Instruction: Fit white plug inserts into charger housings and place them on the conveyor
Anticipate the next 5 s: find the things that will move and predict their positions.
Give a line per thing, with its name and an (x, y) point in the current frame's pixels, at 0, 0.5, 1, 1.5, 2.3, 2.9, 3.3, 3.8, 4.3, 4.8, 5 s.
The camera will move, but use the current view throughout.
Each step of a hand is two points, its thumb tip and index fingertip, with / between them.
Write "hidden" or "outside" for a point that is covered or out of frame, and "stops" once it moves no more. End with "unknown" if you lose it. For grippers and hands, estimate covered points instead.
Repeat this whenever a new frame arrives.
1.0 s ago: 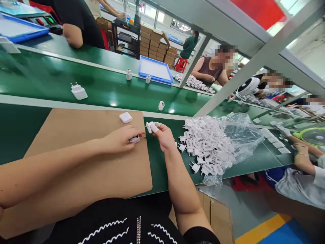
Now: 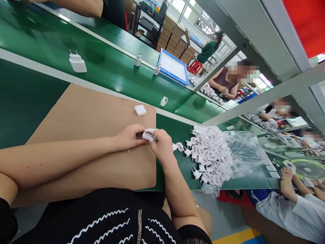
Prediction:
white charger housing: (146, 136) (145, 135) (148, 136) (143, 108) (121, 71) (121, 71) (121, 71) (121, 71) (121, 71) (121, 71) hidden
white charger housing: (164, 102) (164, 102) (164, 102) (164, 102) (134, 87) (148, 130) (149, 136) (146, 135) (149, 136) (148, 131) (129, 89)
white plug insert: (150, 136) (150, 134) (151, 135) (144, 106) (120, 65) (120, 65) (120, 65) (120, 65) (120, 65) hidden hidden
white plug insert: (174, 147) (174, 147) (174, 147) (172, 142) (173, 130) (185, 128) (164, 132) (151, 134) (152, 135) (149, 130) (129, 85)
left hand: (150, 142)/(147, 137) (149, 141)/(147, 137) (149, 141)/(150, 130) (141, 113)/(141, 108) (135, 91)/(139, 83) (151, 132)/(150, 126) (150, 142)/(151, 134) (150, 142)/(148, 137) (149, 139)/(150, 133) (146, 127)/(147, 122) (132, 94)/(127, 91)
right hand: (153, 138)/(146, 136) (152, 137)/(146, 135) (153, 140)/(147, 137) (167, 147)/(169, 136) (170, 133)/(167, 126) (174, 125)/(171, 122) (159, 130)/(159, 126) (153, 136)/(151, 129) (156, 139)/(150, 137) (159, 139)/(167, 123) (171, 149)/(172, 139)

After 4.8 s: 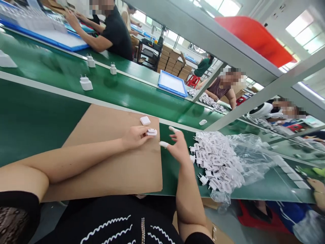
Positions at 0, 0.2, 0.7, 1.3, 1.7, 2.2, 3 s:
white charger housing: (151, 133) (136, 103) (124, 94) stops
white charger housing: (145, 121) (145, 121) (145, 121) (152, 128) (153, 134) stops
white plug insert: (151, 130) (136, 100) (124, 90) stops
white plug insert: hidden (176, 150) (172, 137) (167, 135) (162, 135) (156, 136) (155, 134)
left hand: (151, 134)/(151, 130) (138, 107)/(134, 106) (139, 102)/(131, 101) (153, 134)/(154, 123) (155, 142)/(156, 132) (155, 141)/(154, 137) (155, 141)/(154, 138)
right hand: (163, 144)/(168, 129) (175, 154)/(175, 145) (169, 139)/(171, 134) (166, 137)/(167, 129) (161, 135)/(162, 130) (159, 138)/(154, 131) (160, 140)/(154, 137)

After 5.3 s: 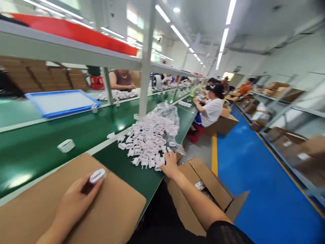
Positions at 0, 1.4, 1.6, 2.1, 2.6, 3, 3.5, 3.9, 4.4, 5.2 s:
white charger housing: (66, 145) (66, 145) (66, 145) (12, 181) (59, 214) (48, 225) (24, 240) outside (25, 239) outside
white plug insert: hidden (78, 189) (77, 186) (105, 164) (84, 185) (57, 211) (20, 242) (16, 243) (46, 222) outside
right hand: (160, 164)/(162, 155) (102, 172)/(93, 168) (101, 176)/(89, 170) (111, 163)/(108, 154) (96, 174)/(97, 167) (92, 181)/(93, 174) (92, 189)/(84, 189) (94, 188)/(85, 190) (92, 188)/(87, 184) (114, 166)/(107, 166)

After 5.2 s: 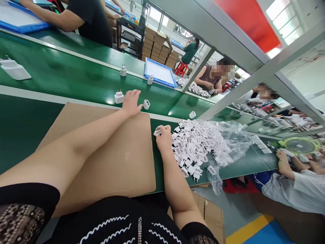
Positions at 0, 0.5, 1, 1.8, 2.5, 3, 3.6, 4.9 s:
white charger housing: (146, 104) (147, 121) (140, 133) (146, 135) (141, 109) (99, 98) (16, 76) (16, 76)
white charger housing: (192, 115) (192, 115) (192, 115) (192, 115) (192, 115) (192, 115) (169, 108) (140, 133)
white plug insert: (157, 133) (161, 129) (145, 132) (147, 134) (142, 108) (99, 95) (5, 67) (5, 67)
white plug insert: hidden hidden hidden hidden hidden (187, 128) (192, 127) (144, 133)
left hand: (142, 106)/(138, 91) (149, 124)/(145, 119) (147, 140)/(143, 138) (146, 139)/(144, 134) (140, 112)/(136, 109) (139, 96)/(130, 83) (161, 110)/(160, 107) (145, 140)/(145, 134)
right hand: (160, 136)/(156, 131) (155, 129)/(157, 122) (150, 137)/(145, 130) (152, 139)/(146, 135) (171, 133)/(172, 131) (168, 129)/(171, 122) (167, 125)/(169, 121) (151, 138)/(144, 133)

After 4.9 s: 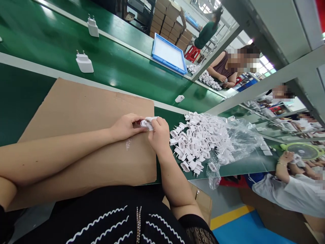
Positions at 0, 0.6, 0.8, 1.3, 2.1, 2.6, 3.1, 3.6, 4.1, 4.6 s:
white charger housing: (144, 123) (146, 125) (151, 125) (151, 94) (100, 63) stops
white charger housing: (179, 99) (179, 99) (179, 99) (179, 99) (155, 110) (138, 117) (142, 126) (139, 123) (140, 123) (143, 123)
white plug insert: (149, 123) (149, 124) (151, 124) (152, 91) (99, 56) stops
white plug insert: hidden hidden hidden hidden (172, 120) (153, 127) (155, 122) (147, 123) stops
left hand: (148, 130)/(148, 122) (147, 129)/(148, 121) (147, 129)/(145, 122) (141, 96)/(137, 93) (160, 97)/(164, 90) (141, 119)/(146, 113) (147, 133)/(143, 122) (145, 130)/(141, 127) (146, 129)/(146, 119) (142, 128)/(142, 118)
right hand: (154, 128)/(147, 121) (153, 128)/(147, 126) (152, 128)/(147, 126) (174, 124)/(179, 119) (173, 124)/(170, 115) (155, 129)/(152, 122) (155, 122)/(154, 117) (149, 127)/(144, 121) (152, 128)/(144, 126) (150, 129)/(144, 126)

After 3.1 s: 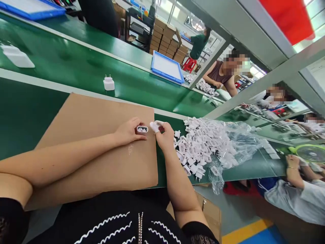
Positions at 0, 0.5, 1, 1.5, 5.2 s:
white plug insert: (155, 127) (148, 128) (147, 128) (147, 126) hidden
right hand: (155, 127)/(154, 123) (150, 131)/(144, 126) (152, 132)/(145, 131) (151, 134)/(145, 131) (238, 124)/(238, 128)

